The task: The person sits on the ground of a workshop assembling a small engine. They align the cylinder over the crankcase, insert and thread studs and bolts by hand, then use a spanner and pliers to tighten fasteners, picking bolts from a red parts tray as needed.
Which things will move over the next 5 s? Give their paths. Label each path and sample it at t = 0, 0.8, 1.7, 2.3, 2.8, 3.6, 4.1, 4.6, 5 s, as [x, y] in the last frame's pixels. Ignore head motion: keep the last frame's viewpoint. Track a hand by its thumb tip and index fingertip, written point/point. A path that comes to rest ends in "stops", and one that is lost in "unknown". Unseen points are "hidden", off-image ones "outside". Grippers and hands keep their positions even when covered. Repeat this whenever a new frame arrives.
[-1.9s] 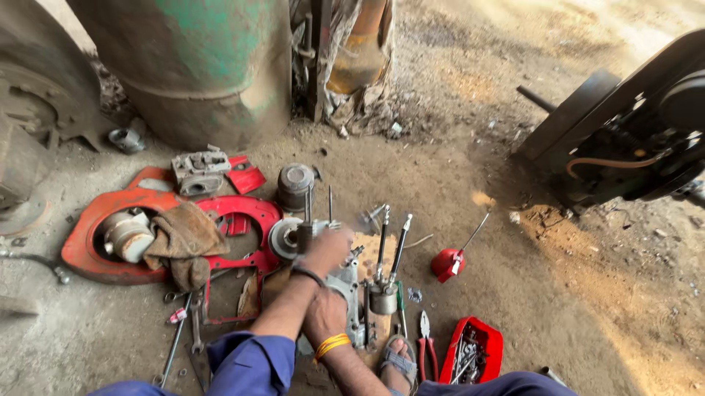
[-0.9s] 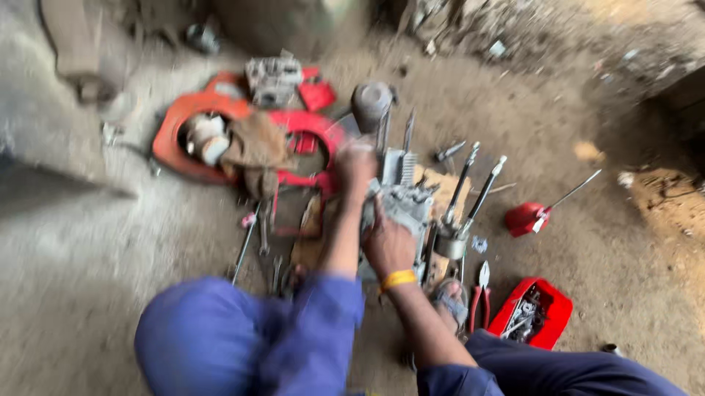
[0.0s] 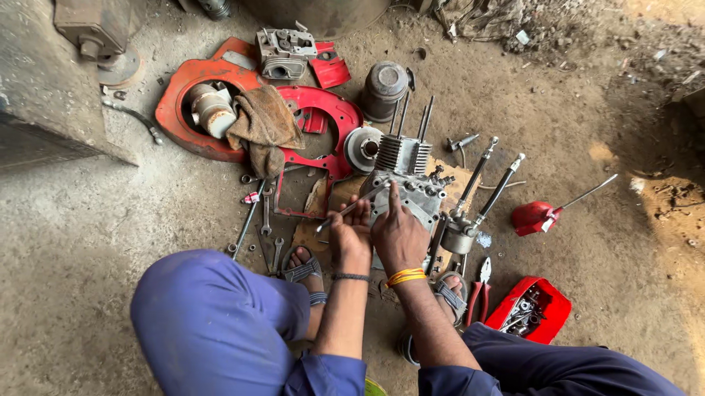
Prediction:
long steel ring spanner: [352, 206] [355, 217] [439, 194] [338, 192] [343, 159] [337, 185] [356, 214] [366, 143] [432, 186]
left hand: [326, 208]/[343, 202] [334, 222]/[356, 211] [452, 196]/[446, 199] [333, 185]/[337, 183] [370, 155]/[370, 149] [342, 178]/[347, 177] [363, 203]/[369, 198] [379, 138]/[382, 138] [451, 186]/[448, 183]
right hand: [385, 214]/[397, 179] [367, 214]/[392, 184] [372, 213]/[376, 209] [380, 215]/[394, 181] [377, 212]/[389, 187] [382, 214]/[390, 181] [373, 208]/[398, 178] [378, 217]/[387, 194] [374, 220]/[383, 199]

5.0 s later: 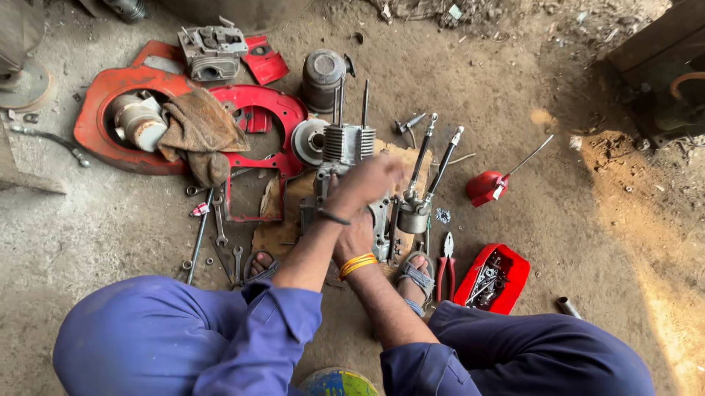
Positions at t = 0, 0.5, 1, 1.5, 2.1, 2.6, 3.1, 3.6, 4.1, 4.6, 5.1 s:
long steel ring spanner: [380, 171] [296, 201] [373, 148] [359, 169] [363, 200] [378, 201] [410, 164] [404, 158] [385, 182] [409, 150] [379, 140]
left hand: [398, 168]/[396, 165] [281, 200]/[287, 191] [381, 136]/[383, 140] [371, 170]/[372, 172] [342, 168]/[343, 161] [350, 167]/[349, 158] [352, 166]/[349, 164] [349, 170]/[347, 166] [345, 162]/[343, 158] [320, 177]/[298, 174] [319, 177]/[299, 175]
right hand: [328, 214]/[334, 191] [323, 209]/[341, 171] [322, 207]/[329, 189] [327, 199]/[335, 180] [385, 219]/[395, 226] [400, 235]/[402, 225] [452, 162]/[444, 156] [444, 144]/[442, 146] [403, 190]/[419, 199] [408, 153]/[440, 151] [377, 143]/[404, 116]

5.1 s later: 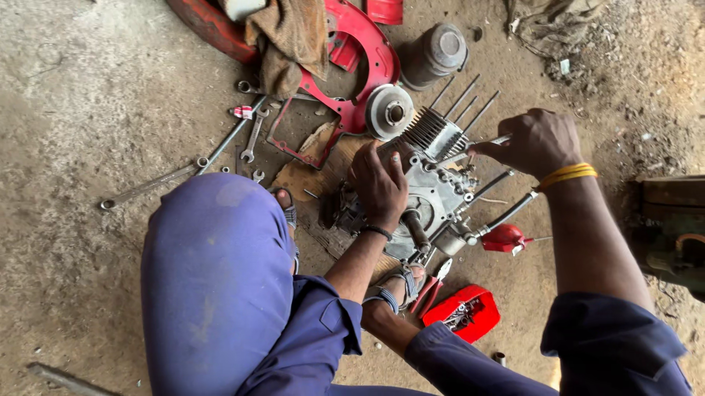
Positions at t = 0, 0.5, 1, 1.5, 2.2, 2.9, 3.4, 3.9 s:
long steel ring spanner: [471, 152] [470, 149] [463, 153] [463, 167] [451, 169] [450, 177] [459, 239] [434, 259]
left hand: [395, 153]/[375, 139] [437, 181]/[430, 169] [426, 200]/[433, 184] [442, 207]/[450, 196] [437, 209]/[444, 198] [441, 206]/[452, 195] [339, 173]/[348, 175] [360, 201]/[351, 204]
right hand: [471, 154]/[508, 145] [466, 151]/[502, 135] [454, 162]/[487, 149] [456, 176]/[474, 160] [435, 172]/[471, 181] [437, 177]/[460, 182] [460, 243]/[455, 253] [427, 258]/[438, 264]

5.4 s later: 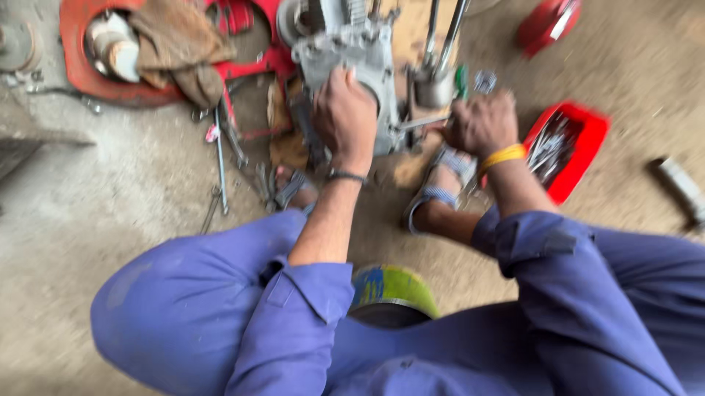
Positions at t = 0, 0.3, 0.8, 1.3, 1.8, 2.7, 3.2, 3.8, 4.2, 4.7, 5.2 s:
long steel ring spanner: [446, 118] [459, 111] [460, 135] [457, 141] [455, 142] [437, 157] [403, 177] [406, 176] [408, 176] [430, 142] [435, 144]
left hand: [352, 74]/[350, 82] [358, 71]/[357, 79] [364, 70]/[366, 79] [362, 72]/[362, 81] [360, 75]/[359, 84] [369, 68]/[370, 76] [366, 70]/[366, 78] [367, 70]/[368, 78] [369, 67]/[370, 77] [370, 69]/[371, 77] [365, 72]/[367, 80]
right hand: [426, 129]/[466, 120] [398, 128]/[418, 127] [407, 155]/[418, 156] [434, 152]/[456, 143] [431, 151]/[466, 145] [396, 164]/[409, 164] [390, 172]/[411, 181] [389, 177]/[376, 183] [391, 173]/[395, 166] [393, 155]/[427, 151] [404, 159]/[439, 151]

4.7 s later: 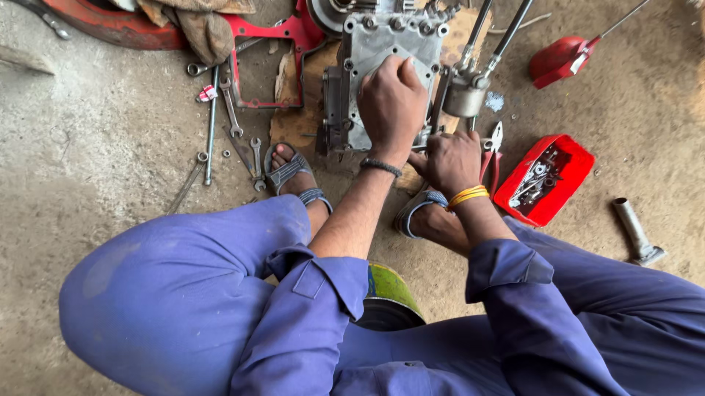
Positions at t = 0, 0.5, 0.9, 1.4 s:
long steel ring spanner: [441, 147] [444, 151] [422, 166] [420, 173]
left hand: [408, 61]/[405, 69] [404, 62]/[402, 71] [402, 58]/[399, 70] [399, 67]/[396, 80]
right hand: [403, 153]/[435, 156] [411, 159]/[446, 157] [404, 167]/[433, 179] [403, 172]/[427, 181]

